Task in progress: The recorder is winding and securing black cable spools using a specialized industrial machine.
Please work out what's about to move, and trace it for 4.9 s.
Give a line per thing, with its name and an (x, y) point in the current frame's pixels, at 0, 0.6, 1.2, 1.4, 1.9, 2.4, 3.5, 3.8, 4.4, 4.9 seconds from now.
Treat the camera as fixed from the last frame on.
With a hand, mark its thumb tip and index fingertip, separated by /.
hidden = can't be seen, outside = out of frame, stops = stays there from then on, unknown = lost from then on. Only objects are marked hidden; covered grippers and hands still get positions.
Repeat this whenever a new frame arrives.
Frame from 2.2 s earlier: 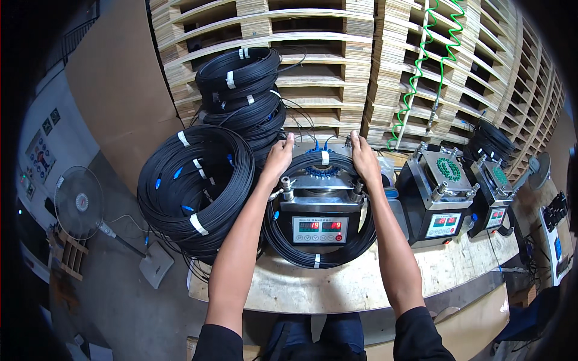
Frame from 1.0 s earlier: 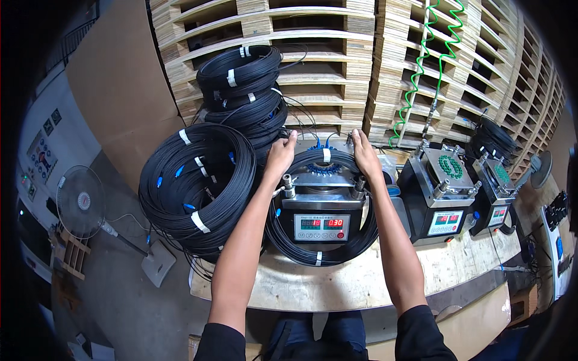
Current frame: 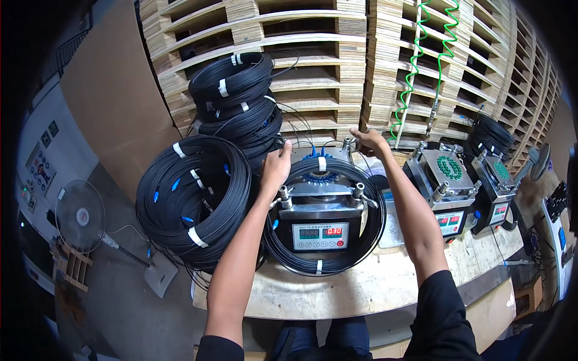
left hand: (289, 140)/(289, 156) (290, 142)/(284, 150) (290, 141)/(267, 139) (285, 142)/(271, 146) (276, 135)/(279, 140) (286, 138)/(283, 137) (278, 203)/(266, 204) (292, 203)/(284, 215) (293, 197)/(286, 191) (295, 197)/(283, 174)
right hand: (350, 130)/(358, 143) (353, 142)/(349, 137) (332, 126)/(328, 142) (339, 120)/(338, 132) (346, 149)/(350, 140) (351, 151)/(356, 141) (355, 152)/(361, 138) (359, 153)/(364, 141) (369, 198)/(375, 197) (349, 207)/(356, 208)

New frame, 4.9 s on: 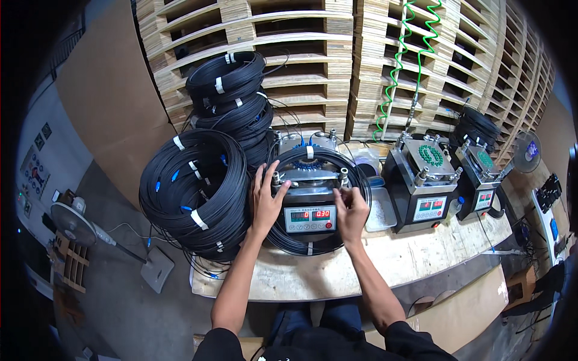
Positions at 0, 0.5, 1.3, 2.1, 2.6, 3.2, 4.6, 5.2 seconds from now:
black cable coil with blue connectors: (312, 200) (312, 200) (313, 201) (313, 199) (311, 203) (313, 200) (311, 201) (316, 180)
left hand: (288, 183)/(277, 162) (297, 152)/(291, 134) (307, 146)/(305, 141) (292, 128)/(294, 120) (303, 130)/(301, 130) (285, 144)/(288, 140) (294, 164)/(290, 145) (292, 138)/(289, 119)
right hand: (338, 191)/(344, 191) (319, 128)/(320, 121) (317, 143)/(319, 138) (340, 142)/(330, 137) (313, 137)/(306, 129) (339, 135)/(332, 124) (329, 163)/(327, 147) (338, 134)/(330, 113)

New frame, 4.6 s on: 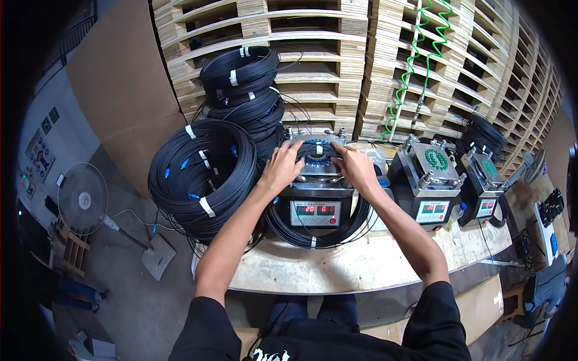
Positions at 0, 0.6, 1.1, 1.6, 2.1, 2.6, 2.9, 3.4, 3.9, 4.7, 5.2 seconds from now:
black cable coil with blue connectors: (317, 196) (325, 174) (318, 243) (311, 287) stops
square metal polishing fixture plate with blue ring: (317, 154) (317, 154) (317, 154) (317, 154) (317, 154) (317, 154) (317, 154) (319, 150) (305, 124) (290, 126) (297, 125)
left hand: (303, 159)/(300, 140) (303, 133)/(301, 115) (300, 192)/(297, 172) (300, 252)/(297, 241) (302, 248)/(295, 241) (303, 243)/(291, 242) (295, 210)/(289, 207) (309, 161)/(298, 152) (291, 144)/(286, 146) (284, 146)/(280, 155) (287, 147)/(282, 158)
right hand: (337, 160)/(336, 145) (348, 132)/(341, 112) (346, 194)/(341, 174) (324, 254)/(326, 244) (324, 248)/(328, 242) (325, 244)/(331, 239) (350, 205)/(351, 207) (340, 136)/(343, 146) (320, 93)/(321, 102) (288, 93)/(304, 93) (302, 100)/(304, 91)

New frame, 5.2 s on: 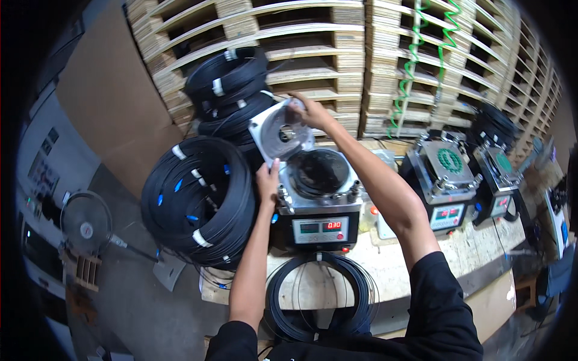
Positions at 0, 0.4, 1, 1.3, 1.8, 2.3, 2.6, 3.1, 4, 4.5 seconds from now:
square metal polishing fixture plate with blue ring: (284, 134) (261, 134) (248, 143) (257, 143) (275, 136) stops
metal spray gun on green coiled hose: (435, 105) (435, 105) (407, 103) (408, 104) (404, 116) (337, 186) (314, 193) (338, 192) (308, 177) (272, 132)
left hand: (275, 159)/(272, 170) (258, 161)/(257, 167) (253, 168)/(253, 171) (254, 168)/(255, 179) (268, 165)/(267, 177) (277, 162)/(274, 176) (275, 163)/(275, 167) (275, 162)/(273, 169) (275, 163)/(265, 159) (274, 164)/(267, 163)
right hand: (286, 105)/(287, 94) (385, 105)/(383, 102) (407, 106)/(416, 95) (400, 105)/(408, 101) (397, 108)/(397, 107) (352, 168)/(357, 141) (335, 170)/(335, 161) (353, 174)/(355, 166) (326, 158)/(327, 153) (305, 102)/(308, 97)

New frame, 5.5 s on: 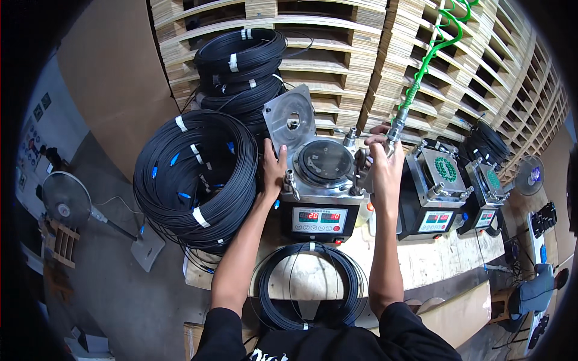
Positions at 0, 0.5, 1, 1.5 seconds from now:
metal spray gun on green coiled hose: (375, 158) (400, 161) (388, 156) (393, 170)
right hand: (374, 142)/(372, 136) (402, 142)/(398, 136) (388, 138)/(386, 132) (400, 152)/(399, 141)

